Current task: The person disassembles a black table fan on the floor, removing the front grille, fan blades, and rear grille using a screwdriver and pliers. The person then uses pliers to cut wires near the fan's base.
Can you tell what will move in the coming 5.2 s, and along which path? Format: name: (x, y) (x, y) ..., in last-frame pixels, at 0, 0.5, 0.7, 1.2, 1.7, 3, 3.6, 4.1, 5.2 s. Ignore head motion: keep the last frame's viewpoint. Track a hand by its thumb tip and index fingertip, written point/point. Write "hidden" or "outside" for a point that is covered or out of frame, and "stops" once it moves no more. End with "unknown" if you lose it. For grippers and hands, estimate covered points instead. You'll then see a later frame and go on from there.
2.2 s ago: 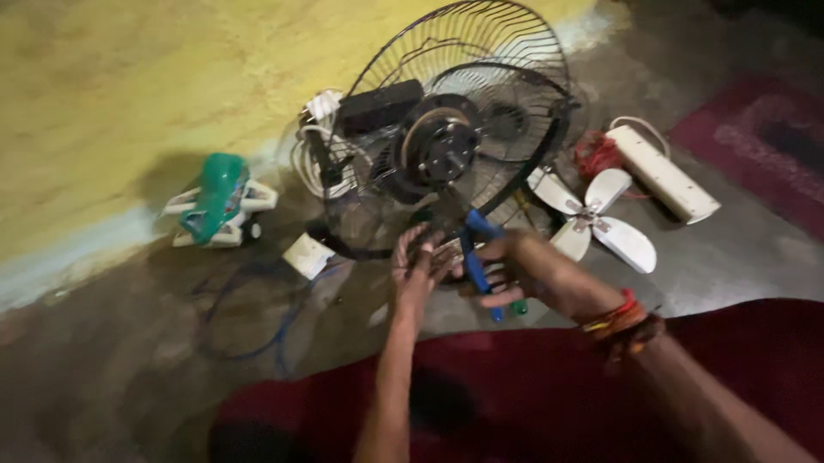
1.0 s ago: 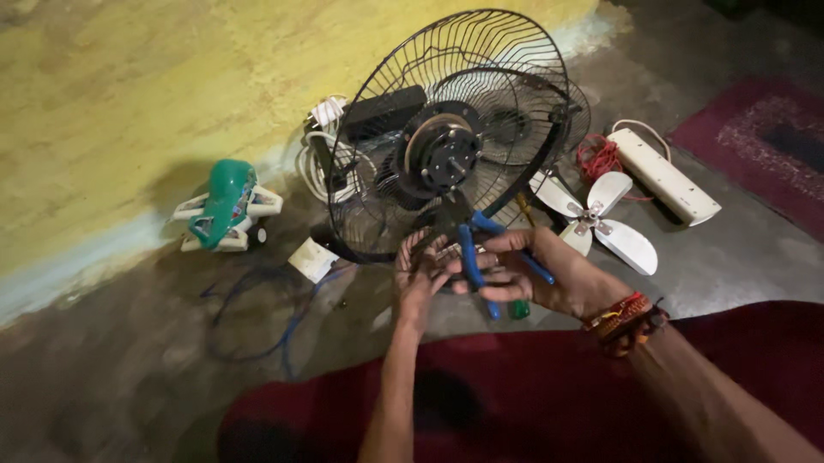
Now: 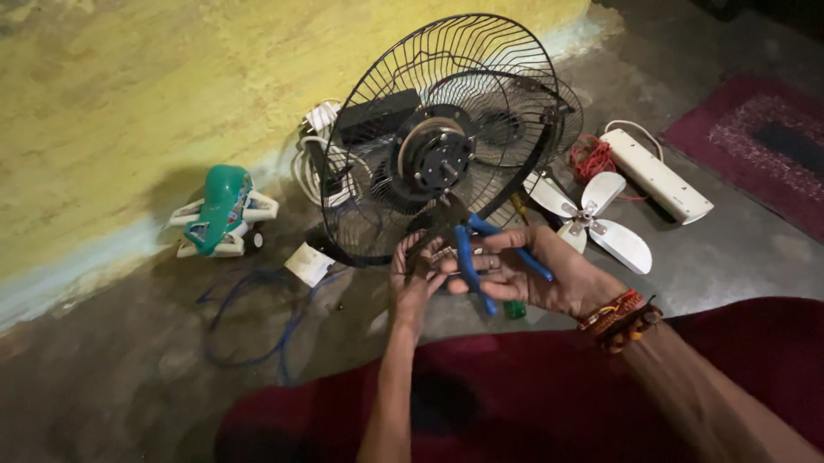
blue-handled pliers: (471, 235) (473, 232) (471, 242) (492, 278) (459, 300) (469, 315) (469, 315) (475, 315) (531, 296)
black table fan with wire grille: (438, 152) (438, 151) (437, 154) (442, 144) (441, 152) (438, 169) (441, 171) (441, 171) (438, 157)
left hand: (426, 249)/(426, 236) (426, 253)/(424, 234) (428, 250)/(423, 236) (426, 240)/(425, 227) (433, 254)/(429, 240) (447, 229)/(460, 222) (467, 326)/(465, 281) (447, 314)/(466, 284) (449, 271)/(435, 256)
right hand: (492, 238)/(457, 248) (484, 238)/(464, 258) (482, 259)/(475, 258) (520, 293)/(500, 267) (476, 297)/(478, 270) (466, 216)/(465, 202) (472, 302)/(482, 283) (495, 314)/(479, 289) (549, 309)/(537, 302)

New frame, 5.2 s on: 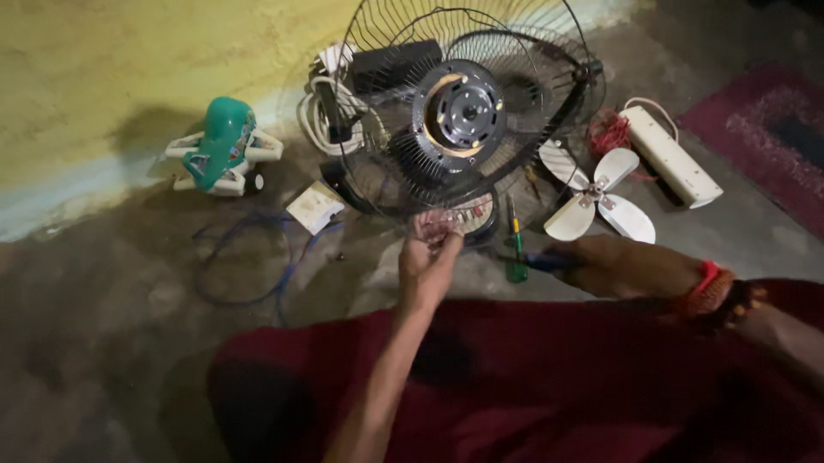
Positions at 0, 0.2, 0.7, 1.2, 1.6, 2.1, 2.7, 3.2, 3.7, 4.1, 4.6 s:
blue-handled pliers: (538, 261) (556, 256) (489, 206) (493, 198) (498, 200) (495, 200) stops
left hand: (457, 232)/(444, 217) (440, 220)/(433, 205) (430, 213)/(426, 199) (428, 218)/(427, 202) (434, 215)/(429, 202) (436, 216)/(427, 203) (433, 214)/(428, 201) (431, 218)/(426, 204) (434, 213)/(426, 200) (432, 218)/(427, 207) (430, 220)/(425, 203)
right hand: (555, 274)/(542, 268) (557, 259)/(555, 264) (496, 206)/(475, 218) (501, 192)/(467, 206) (503, 188)/(470, 202) (504, 190)/(469, 206) (492, 198)/(478, 211) (496, 190)/(468, 208) (486, 205)/(473, 218) (502, 188)/(466, 204) (491, 200)/(469, 210)

